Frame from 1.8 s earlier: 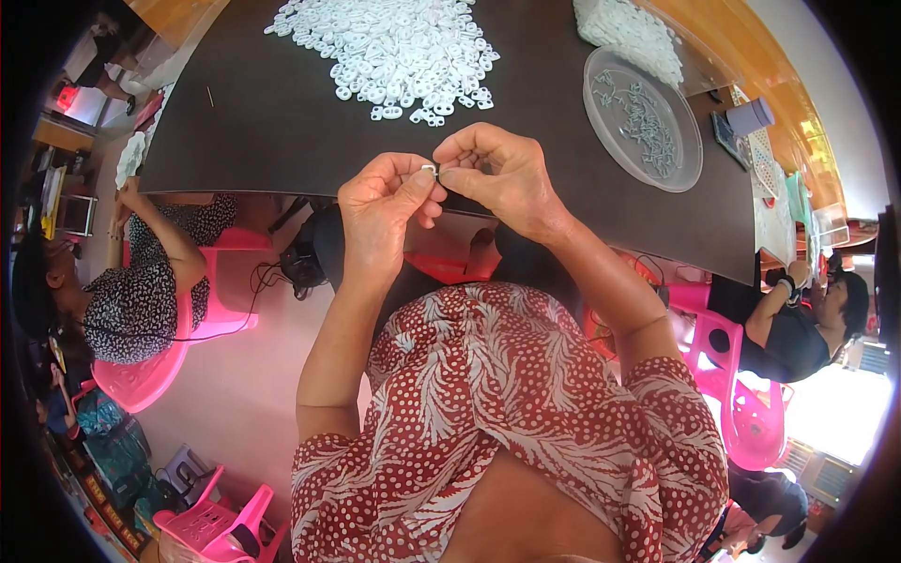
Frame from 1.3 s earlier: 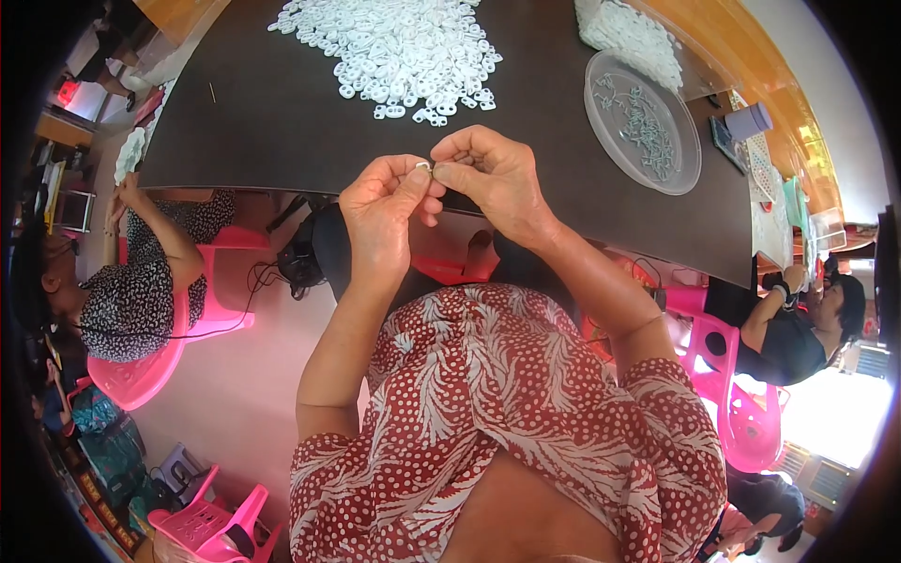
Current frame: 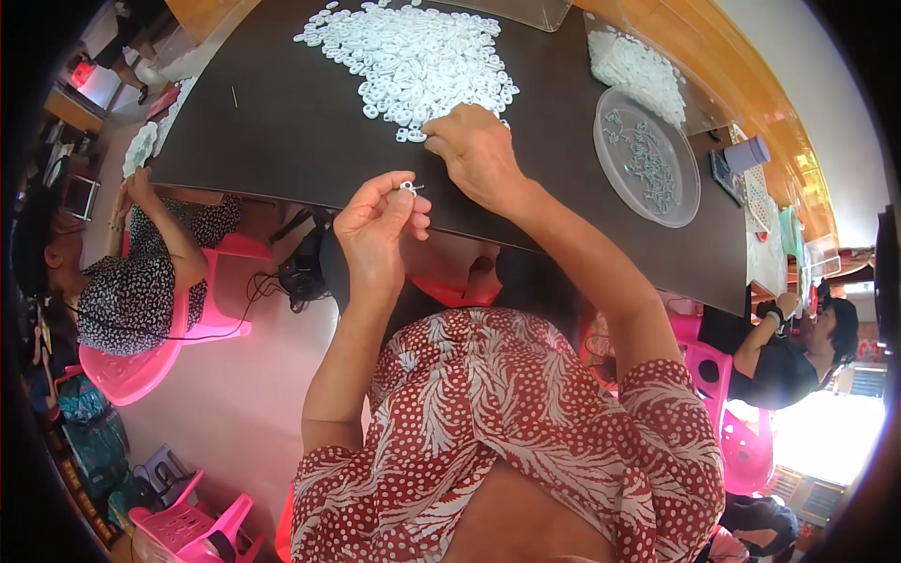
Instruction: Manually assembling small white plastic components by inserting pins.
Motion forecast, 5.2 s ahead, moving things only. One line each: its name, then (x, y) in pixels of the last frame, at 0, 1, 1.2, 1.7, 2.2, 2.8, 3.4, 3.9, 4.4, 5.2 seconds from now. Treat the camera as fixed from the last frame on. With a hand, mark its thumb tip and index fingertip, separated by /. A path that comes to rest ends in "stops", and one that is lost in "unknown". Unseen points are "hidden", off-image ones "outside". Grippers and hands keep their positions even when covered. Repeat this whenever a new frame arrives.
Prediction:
white plastic two-hole piece: (407, 187) (428, 180) (434, 183) (433, 181) (439, 189) (443, 192) (441, 194) (441, 197) (443, 197) (450, 201)
small metal pin: (418, 187) (439, 179) (444, 182) (442, 183) (447, 188) (454, 188) (451, 190) (450, 195) hidden hidden
white plastic two-hole piece: hidden (452, 166) (453, 172) (454, 185) (455, 184) (467, 188) (461, 184) (458, 187) stops
left hand: (405, 188)/(410, 175) (426, 183)/(428, 165) (434, 185)/(437, 168) (433, 183)/(436, 168) (439, 190)/(444, 177) (444, 192)/(446, 181) (444, 194)/(446, 184) (445, 201)/(447, 187) (448, 199)/(446, 182) (443, 189)/(447, 176)
right hand: (438, 143)/(433, 135) (464, 162)/(455, 157) (467, 168)/(457, 161) (469, 182)/(457, 175) (467, 182)/(456, 182) (475, 181)/(465, 174) (468, 179)/(460, 172) (464, 183)/(458, 178) (466, 187)/(457, 185) (463, 201)/(460, 191)

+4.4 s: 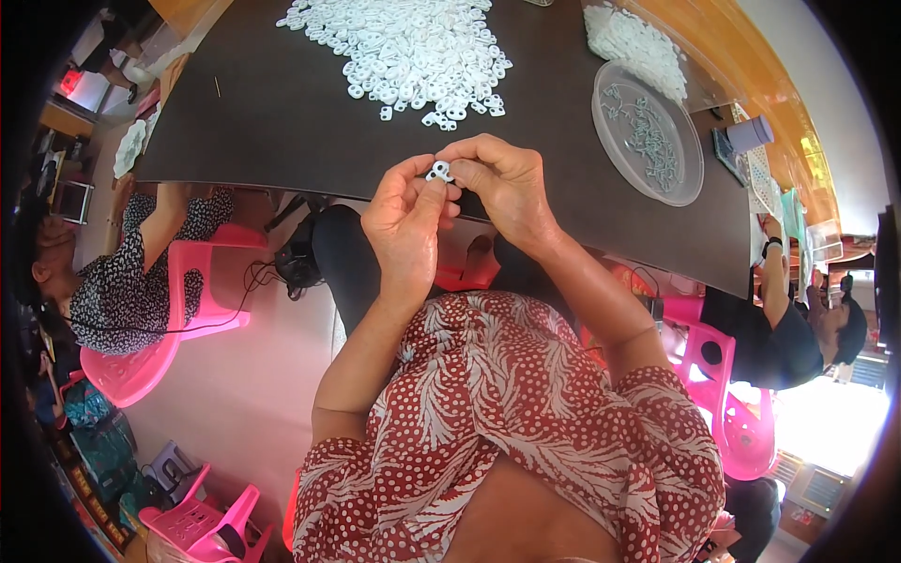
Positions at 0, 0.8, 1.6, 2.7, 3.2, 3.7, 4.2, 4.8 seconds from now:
white plastic two-hole piece: (432, 176) (440, 180) (453, 182) (452, 196) (450, 200) (447, 205) (445, 205) (438, 205)
white plastic two-hole piece: (442, 170) (443, 169) (454, 171) (454, 184) (451, 190) (448, 197) (446, 198) (439, 200)
left hand: (437, 178)/(435, 161) (432, 168)/(436, 154) (441, 173)/(443, 155) (443, 195)/(443, 169) (438, 198)/(438, 175) (434, 206)/(435, 184) (431, 207)/(434, 186) (428, 205)/(430, 189)
right hand: (456, 165)/(447, 163) (453, 180)/(450, 169) (461, 192)/(462, 163) (455, 205)/(462, 174) (447, 210)/(459, 175) (446, 209)/(458, 183) (443, 213)/(454, 186) (437, 206)/(446, 185)

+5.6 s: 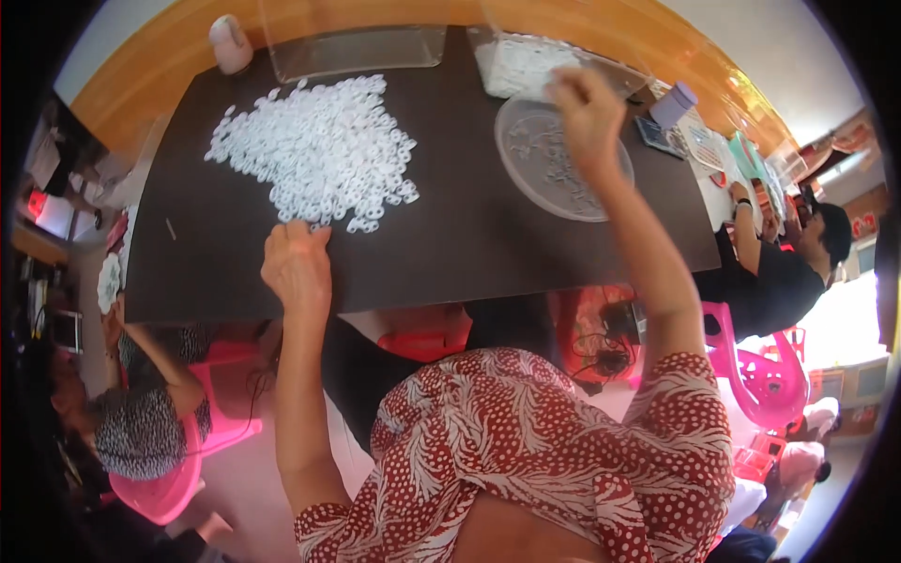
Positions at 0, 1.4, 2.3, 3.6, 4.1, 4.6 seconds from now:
small metal pin: hidden hidden (412, 251) (394, 274) (387, 272) (386, 272)
left hand: (324, 230)/(307, 237) (384, 261)/(381, 256) (395, 264)/(393, 248) (390, 282)/(384, 264) stops
right hand: (549, 86)/(554, 76) (512, 142)/(517, 140) (424, 253)/(419, 244) (401, 275)/(399, 264) (395, 274)/(390, 261) (392, 271)/(393, 268)

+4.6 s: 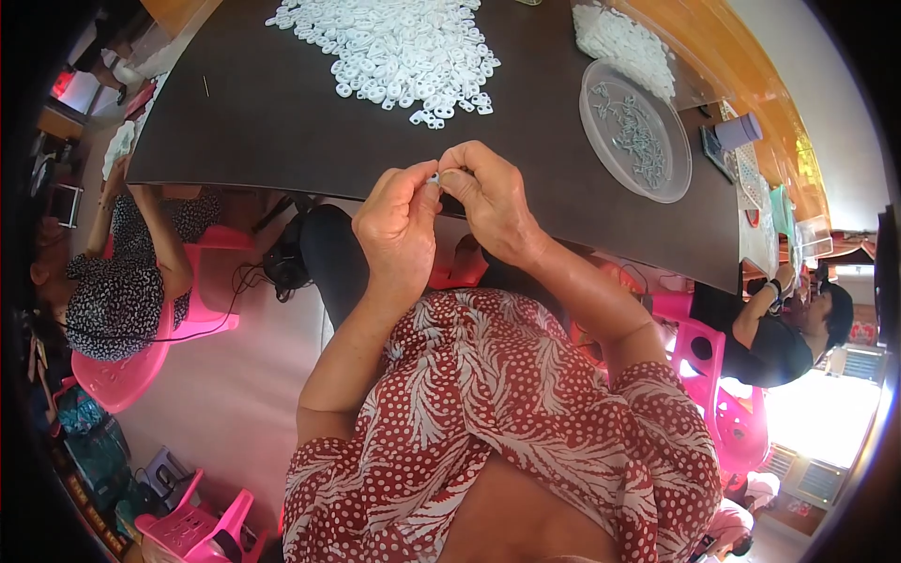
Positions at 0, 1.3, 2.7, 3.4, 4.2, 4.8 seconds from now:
white plastic two-hole piece: hidden (438, 117) (445, 154) (440, 161) (434, 166) (434, 168)
right hand: (447, 177)/(448, 174) (449, 119)/(455, 116) (457, 148)/(448, 147) (451, 158)/(442, 151) (449, 163)/(441, 162) (445, 188)/(442, 163)

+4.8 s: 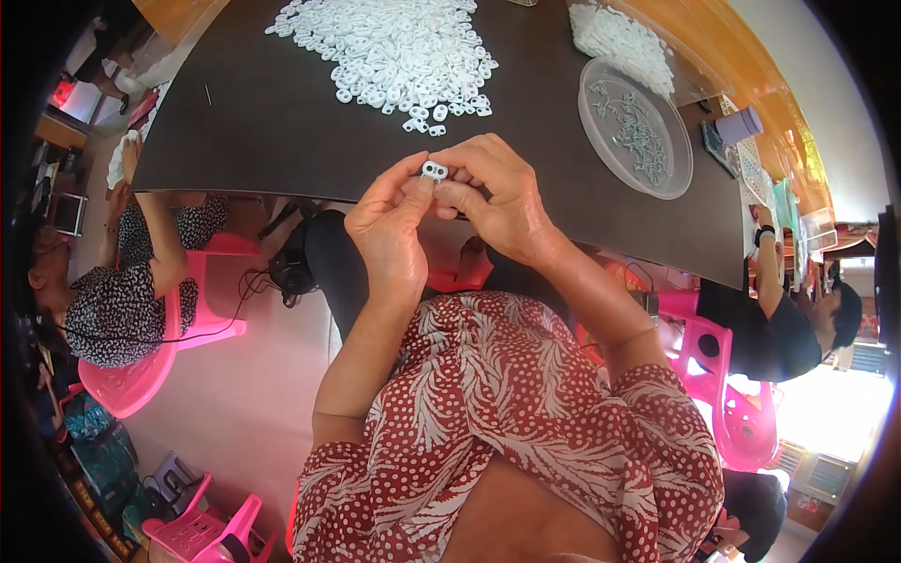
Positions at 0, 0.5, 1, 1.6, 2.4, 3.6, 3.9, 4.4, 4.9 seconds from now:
white plastic two-hole piece: (432, 180) (442, 184) (437, 190) (434, 191) (432, 205) hidden hidden hidden hidden
white plastic two-hole piece: (435, 170) (444, 173) (438, 181) (434, 180) (434, 199) hidden hidden hidden hidden
left hand: (424, 177)/(424, 156) (425, 183)/(430, 160) (429, 191)/(428, 169) (417, 192)/(416, 168) (419, 210)/(422, 190) (425, 146)/(439, 130) (430, 140)/(437, 135) (427, 144)/(434, 141) (455, 163)/(455, 156)
right hand: (447, 189)/(443, 165) (450, 196)/(449, 166) (448, 199)/(443, 169) (439, 202)/(441, 166) (432, 205)/(439, 185) (678, 9)/(678, 5) (673, 8)/(672, 6) (613, 110)/(611, 100) (595, 102)/(597, 103)

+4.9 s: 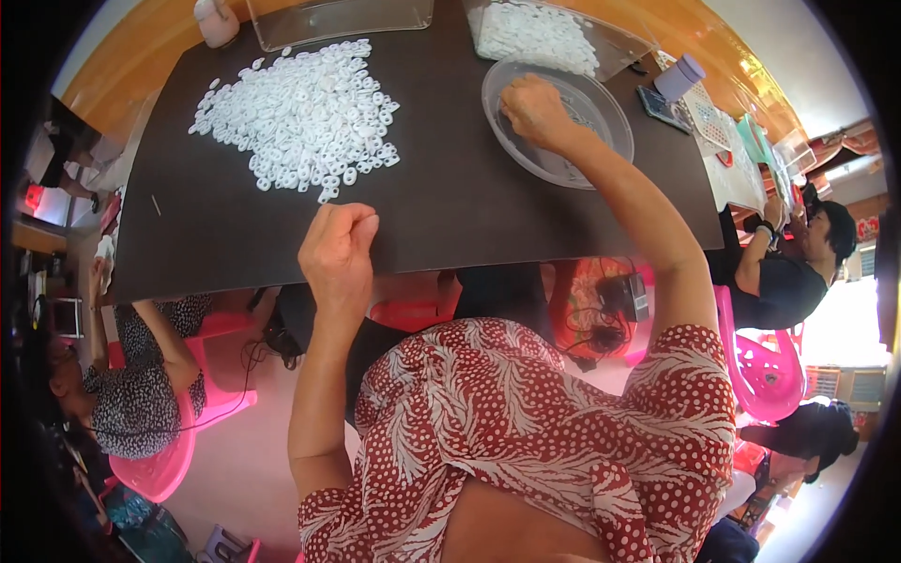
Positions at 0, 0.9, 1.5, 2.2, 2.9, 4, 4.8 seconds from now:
white plastic two-hole piece: hidden (364, 227) (360, 244) (346, 240) (355, 244) (337, 238) (341, 239)
small metal pin: hidden (384, 220) (370, 241) (354, 240) (362, 240) (346, 232) (349, 234)
white plastic two-hole piece: hidden hidden hidden hidden hidden (354, 187) (364, 223)
left hand: (372, 222)/(367, 217) (363, 225)/(370, 222) (364, 242)/(368, 240) (344, 242)/(351, 235) (356, 247)/(359, 243) (333, 237)/(340, 232) (331, 237)/(340, 232)
right hand: (511, 106)/(514, 107) (397, 218)/(390, 208) (375, 243)/(373, 226) (364, 236)/(363, 227) (367, 242)/(371, 241) (367, 180)/(359, 178) (364, 226)/(359, 222)

